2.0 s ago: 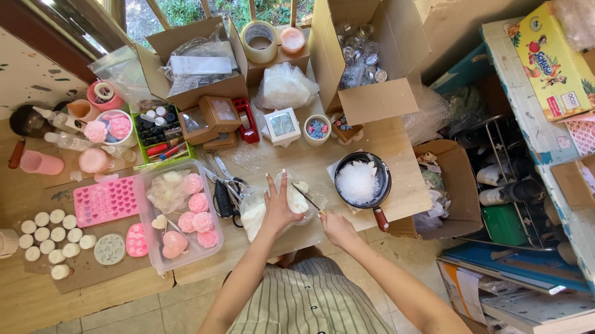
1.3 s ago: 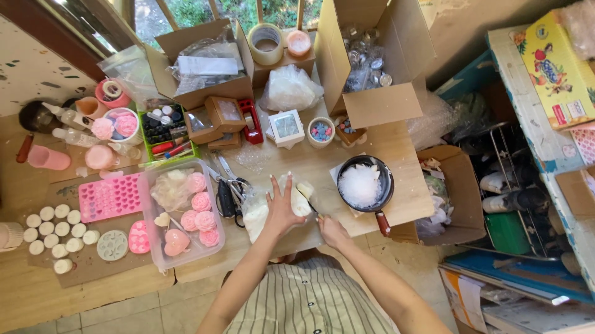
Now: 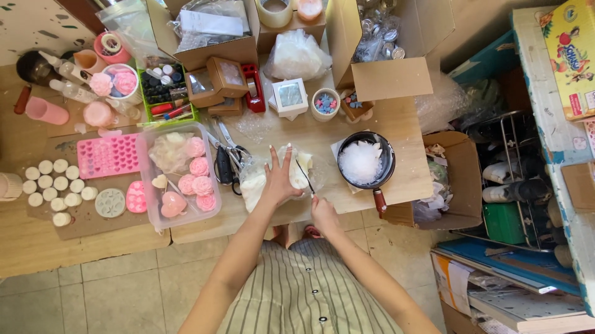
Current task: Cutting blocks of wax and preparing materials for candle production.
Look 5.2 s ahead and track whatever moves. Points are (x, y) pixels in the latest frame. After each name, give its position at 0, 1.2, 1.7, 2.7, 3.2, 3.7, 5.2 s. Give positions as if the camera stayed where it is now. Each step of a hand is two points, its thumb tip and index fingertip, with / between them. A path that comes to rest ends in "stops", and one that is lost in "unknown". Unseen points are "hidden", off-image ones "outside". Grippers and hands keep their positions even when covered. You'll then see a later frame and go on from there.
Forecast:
small kitchen knife: (307, 180) (313, 166) (312, 169) (313, 177) (311, 171) (311, 174) (312, 179)
left hand: (303, 196)/(287, 146) (307, 184)/(286, 147) (305, 182)/(279, 152) (307, 185)/(279, 150) (311, 197)/(279, 153) (308, 204)/(282, 154) (305, 202)/(283, 164)
right hand: (314, 196)/(318, 208) (321, 172)/(326, 190) (323, 176)/(331, 185) (319, 181)/(326, 190) (324, 177)/(329, 186) (322, 180)/(332, 192) (325, 194)/(328, 204)

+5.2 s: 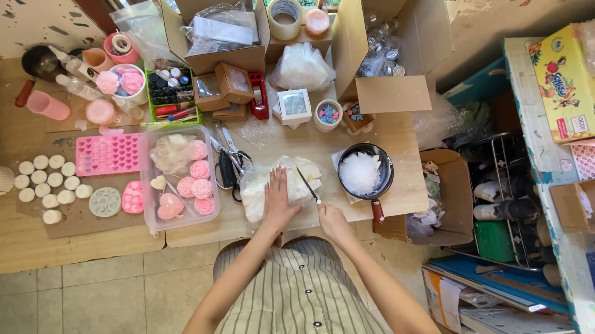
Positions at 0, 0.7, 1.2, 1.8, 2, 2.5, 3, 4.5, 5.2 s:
small kitchen knife: (309, 186) (312, 190) (307, 199) (304, 200) (304, 197) (309, 191) (311, 187) (305, 196) (307, 200)
left hand: (301, 208)/(281, 169) (306, 205)/(296, 169) (314, 215)/(293, 178) (306, 216)/(291, 178) (301, 212)/(289, 174) (298, 202)/(285, 162) (294, 203)/(289, 163) (286, 205)/(278, 168) (293, 204)/(289, 169)
right hand: (320, 201)/(322, 212) (321, 203)/(322, 214) (307, 215)/(314, 223) (306, 213)/(309, 223) (308, 212)/(309, 225) (318, 194)/(325, 205) (322, 195)/(330, 212) (309, 203)/(313, 217) (312, 202)/(318, 212)

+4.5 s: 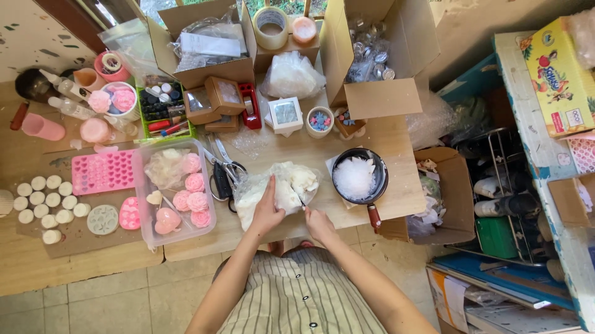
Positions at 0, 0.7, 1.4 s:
left hand: (281, 209)/(271, 173) (288, 208)/(282, 173) (293, 194)/(300, 185)
right hand: (305, 206)/(310, 219) (308, 204)/(314, 214) (308, 199)/(312, 192)

